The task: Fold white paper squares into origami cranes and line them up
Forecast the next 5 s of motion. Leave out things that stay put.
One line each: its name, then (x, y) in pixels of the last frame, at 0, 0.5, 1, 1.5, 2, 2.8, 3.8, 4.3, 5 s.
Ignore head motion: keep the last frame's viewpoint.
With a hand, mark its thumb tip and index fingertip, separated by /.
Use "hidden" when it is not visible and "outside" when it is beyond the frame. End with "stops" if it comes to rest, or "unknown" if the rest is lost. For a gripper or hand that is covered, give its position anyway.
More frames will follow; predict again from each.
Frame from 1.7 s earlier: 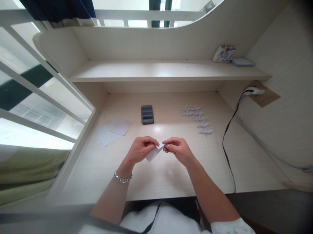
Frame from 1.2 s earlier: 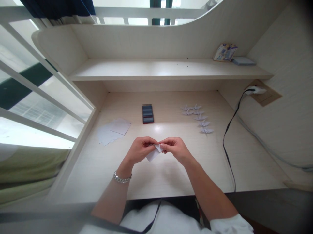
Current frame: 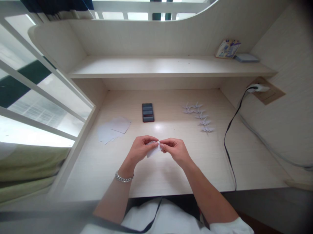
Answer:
right hand: (161, 145)/(160, 143) (162, 142)/(161, 140) (162, 143)/(161, 141) (162, 144)/(161, 141) (161, 146)/(162, 142) (162, 144)/(161, 142) (168, 143)/(165, 141) (163, 147)/(161, 144) (162, 146)/(159, 145)

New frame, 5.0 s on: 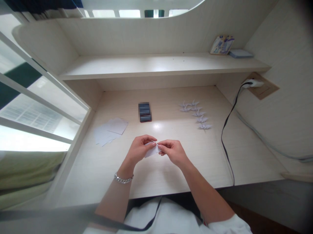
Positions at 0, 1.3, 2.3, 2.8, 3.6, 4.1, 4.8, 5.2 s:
folded white origami paper: (152, 150) (150, 148) (156, 152) (150, 148) (157, 152) (156, 149) (155, 146) (158, 143)
left hand: (156, 143)/(156, 141) (152, 142)/(149, 138) (156, 146)/(154, 141) (149, 141)/(144, 137) (152, 147)/(154, 149) (156, 144)/(156, 146) (154, 143)/(154, 138) (154, 143)/(154, 142)
right hand: (159, 146)/(156, 145) (165, 146)/(165, 150) (160, 148)/(159, 150) (166, 154)/(166, 155) (167, 146)/(166, 148) (167, 146)/(166, 148) (162, 146)/(159, 145) (168, 137)/(163, 139)

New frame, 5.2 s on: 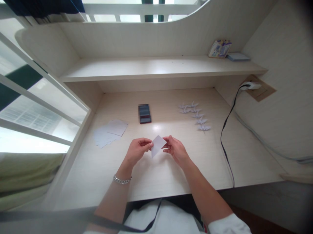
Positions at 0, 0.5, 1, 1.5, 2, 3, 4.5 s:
folded white origami paper: (157, 145) (154, 145) (153, 148) (153, 150) (154, 151) (154, 151) (154, 147)
right hand: (167, 138)/(162, 140) (160, 143)/(158, 142) (159, 146)/(157, 142) (158, 146)/(156, 144) (158, 146)/(156, 145) (158, 147)/(156, 145) (158, 148)/(158, 144)

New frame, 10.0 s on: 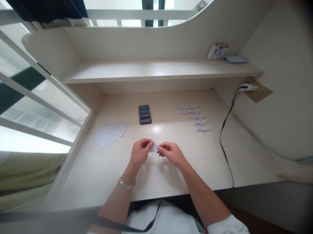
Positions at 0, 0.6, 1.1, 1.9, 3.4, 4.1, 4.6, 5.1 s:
folded white origami paper: (154, 149) (156, 152) (155, 152) (158, 153) (156, 150) (162, 153) (161, 151) (158, 146)
left hand: (154, 143)/(154, 144) (156, 146)/(156, 146) (155, 144)/(156, 145) (156, 145)/(156, 147) (153, 144)/(153, 146) (155, 153)/(160, 150) (157, 149)/(157, 146) (156, 147)/(155, 143)
right hand: (159, 148)/(158, 150) (157, 147)/(156, 148) (158, 147)/(157, 149) (160, 149)/(160, 151) (161, 144)/(161, 145) (163, 144)/(163, 147) (163, 143)/(162, 145) (159, 147)/(158, 148)

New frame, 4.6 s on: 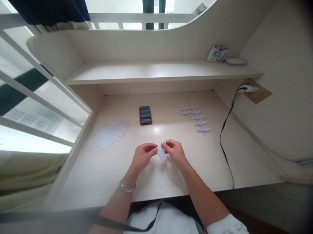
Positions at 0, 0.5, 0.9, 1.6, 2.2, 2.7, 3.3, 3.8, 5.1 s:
folded white origami paper: (161, 152) (158, 147) (156, 144) (156, 146) (158, 145) (158, 145) (158, 146) (159, 146) (160, 152)
right hand: (163, 144)/(162, 146) (159, 147)/(158, 149) (159, 147)/(158, 148) (160, 148)/(158, 148) (162, 147)/(158, 148) (162, 148)/(159, 148) (162, 148)/(159, 148) (160, 150)/(157, 146) (159, 150)/(158, 148)

